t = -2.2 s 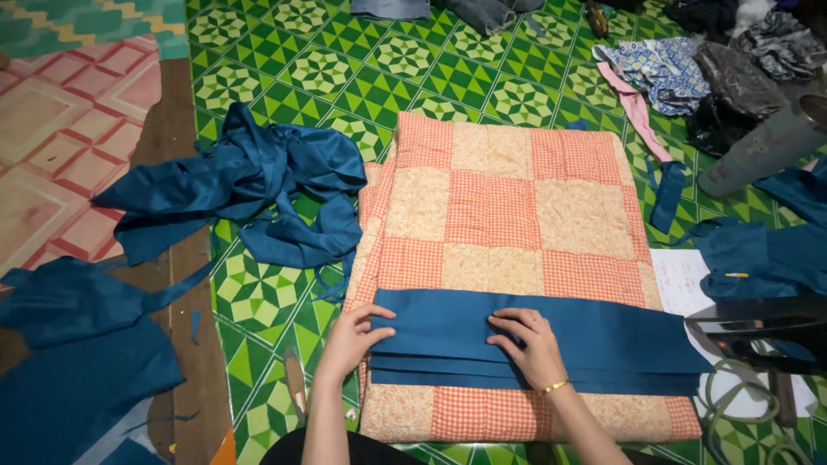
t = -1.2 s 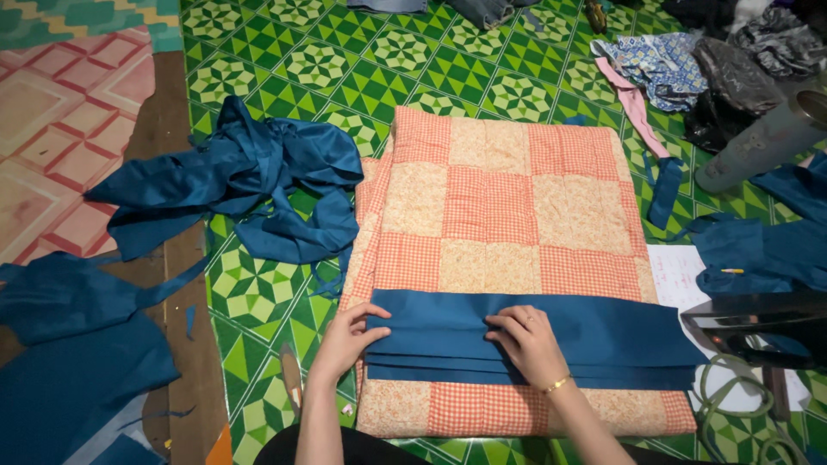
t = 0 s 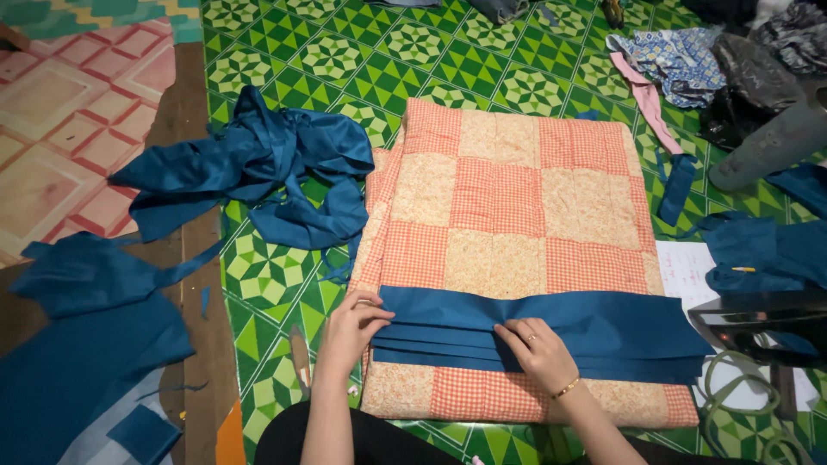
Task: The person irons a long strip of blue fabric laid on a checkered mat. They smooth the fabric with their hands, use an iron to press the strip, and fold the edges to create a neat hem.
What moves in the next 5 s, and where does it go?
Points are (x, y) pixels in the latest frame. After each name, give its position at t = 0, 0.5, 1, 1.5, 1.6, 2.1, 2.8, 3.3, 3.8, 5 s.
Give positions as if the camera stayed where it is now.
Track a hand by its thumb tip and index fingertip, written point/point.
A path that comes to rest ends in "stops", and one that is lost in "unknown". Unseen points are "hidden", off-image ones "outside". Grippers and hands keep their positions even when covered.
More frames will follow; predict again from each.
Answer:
left hand: (387, 324)/(390, 313) (384, 325)/(390, 311) (384, 327)/(388, 318) (378, 336)/(386, 321) (379, 337)/(386, 323) (380, 337)/(387, 325) (463, 355)/(439, 312) (451, 353)/(439, 317) (464, 351)/(446, 309) (455, 351)/(448, 314)

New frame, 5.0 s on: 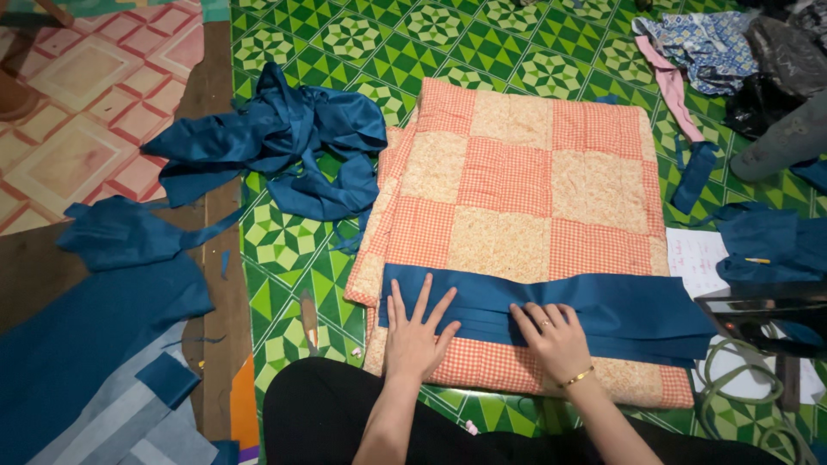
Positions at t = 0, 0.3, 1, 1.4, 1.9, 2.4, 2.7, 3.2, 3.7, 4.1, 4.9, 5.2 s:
long pleated blue fabric strip: (543, 314) (539, 315) (543, 316) (543, 317) (544, 321) (539, 321) (532, 322) stops
right hand: (530, 325)/(515, 302) (563, 330)/(552, 302) (609, 330)/(595, 307) (629, 348)/(614, 314) (639, 359)/(628, 322) (670, 352)/(658, 326) (677, 347)/(671, 330) (676, 350)/(675, 340) (675, 351)/(675, 341) (675, 351)/(677, 339) (676, 348)/(674, 336) (675, 352)/(672, 334)

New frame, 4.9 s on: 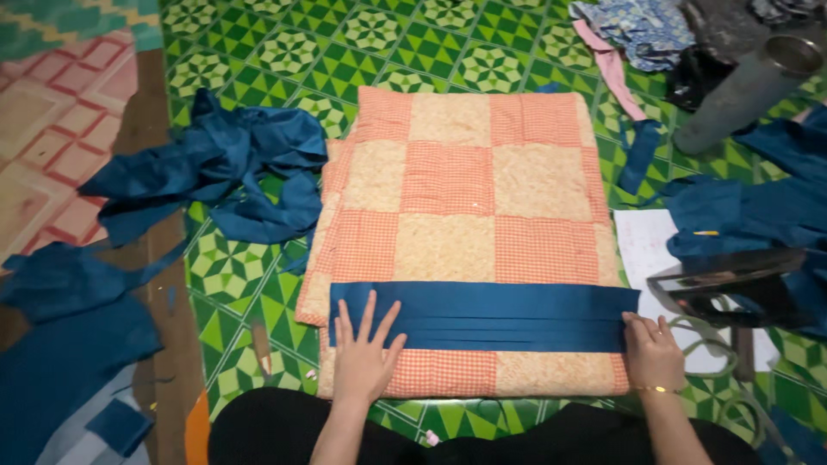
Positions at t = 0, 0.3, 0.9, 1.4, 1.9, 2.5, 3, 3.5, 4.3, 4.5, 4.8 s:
long pleated blue fabric strip: (483, 316) (482, 316) (467, 318) (480, 318) (470, 318) (471, 318) (472, 317) (472, 316) (485, 316) (502, 318) (550, 327)
left hand: (403, 339)/(396, 304) (406, 337)/(396, 300) (400, 336)/(392, 298) (410, 335)/(403, 297) (383, 318)/(378, 285) (327, 330)/(320, 330) (330, 321)/(316, 317) (335, 319)/(322, 310) (338, 319)/(327, 318) (348, 320)/(338, 320) (395, 321)/(390, 319)
right hand: (628, 326)/(626, 314) (627, 330)/(623, 313) (616, 321)/(620, 305) (616, 320)/(620, 307) (602, 315)/(619, 295) (601, 316)/(617, 296) (602, 313)/(617, 294) (602, 312)/(617, 293) (640, 310)/(650, 315) (659, 314)/(673, 321) (713, 332)/(728, 341)

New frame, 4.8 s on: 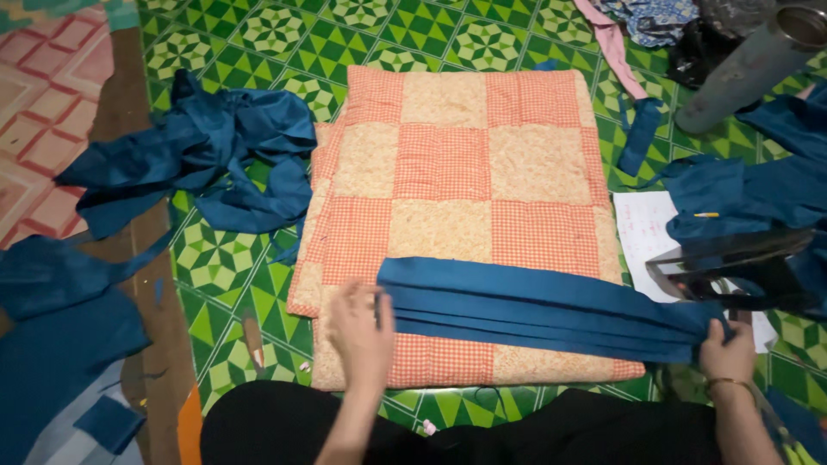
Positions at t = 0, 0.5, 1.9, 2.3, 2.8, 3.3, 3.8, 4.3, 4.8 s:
long pleated blue fabric strip: (548, 307) (572, 315) stops
left hand: (390, 302)/(385, 301) (508, 371)/(501, 322) (519, 366)/(511, 315) (521, 357)/(511, 308) (516, 353)/(504, 305) (469, 334)/(449, 292) (458, 327)/(435, 290) (454, 324)/(431, 291) (455, 323)/(429, 286)
right hand: (712, 310)/(727, 319) (751, 334)/(770, 342) (541, 345)/(553, 311) (541, 345)/(554, 310) (535, 349)/(545, 312) (537, 348)/(544, 311) (520, 332)/(521, 308) (462, 297)/(447, 274) (461, 311)/(445, 281)

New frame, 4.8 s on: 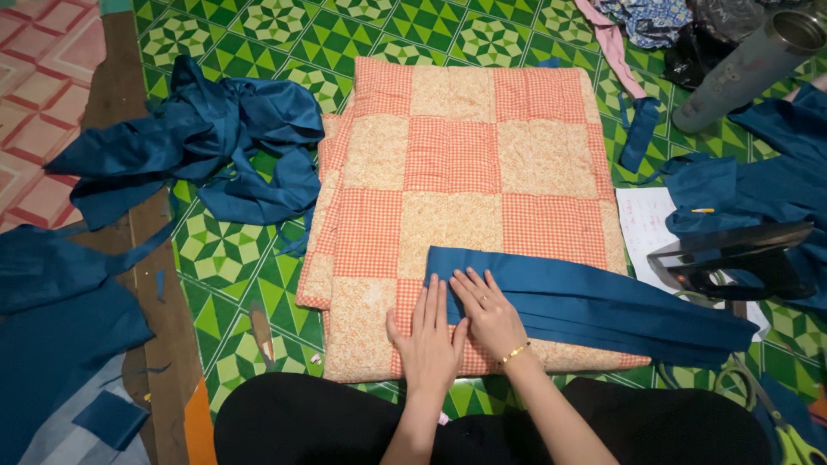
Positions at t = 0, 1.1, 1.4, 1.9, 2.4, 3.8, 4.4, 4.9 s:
left hand: (465, 319)/(439, 282) (473, 321)/(460, 286) (471, 315)/(458, 279) (477, 313)/(467, 275) (477, 314)/(471, 278) (477, 315)/(473, 279) (475, 314)/(474, 280) (536, 327)/(543, 288)
right hand: (469, 307)/(454, 277) (471, 307)/(473, 275) (472, 306)/(476, 275) (521, 322)/(511, 281) (546, 334)/(535, 295) (555, 328)/(560, 306) (546, 326)/(560, 287) (565, 323)/(575, 290)

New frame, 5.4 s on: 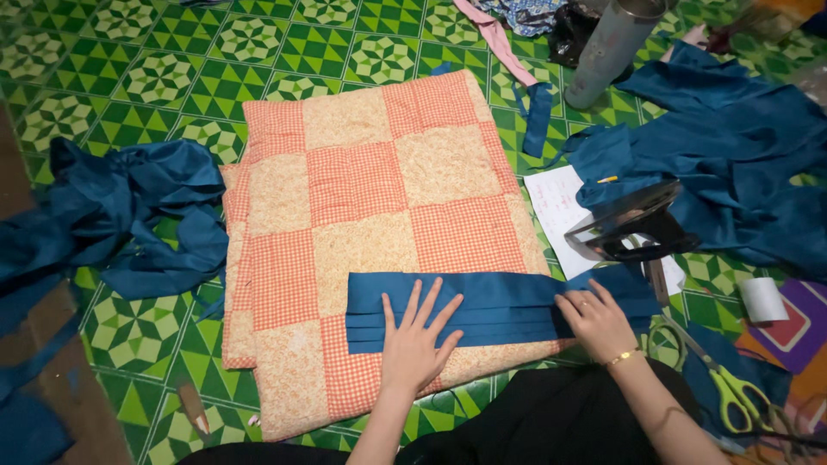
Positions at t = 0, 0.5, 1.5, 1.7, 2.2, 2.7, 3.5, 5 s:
left hand: (462, 333)/(460, 295) (462, 334)/(461, 296) (466, 341)/(458, 296) (491, 346)/(485, 300) (512, 349)/(506, 304) (512, 347)/(506, 303) (509, 344)/(502, 299) (486, 340)/(477, 297)
right hand: (574, 313)/(562, 296) (576, 317)/(567, 302) (531, 309)/(525, 288) (528, 337)/(522, 321) (540, 337)/(528, 319) (531, 353)/(522, 332) (525, 338)/(516, 317) (489, 323)/(496, 280)

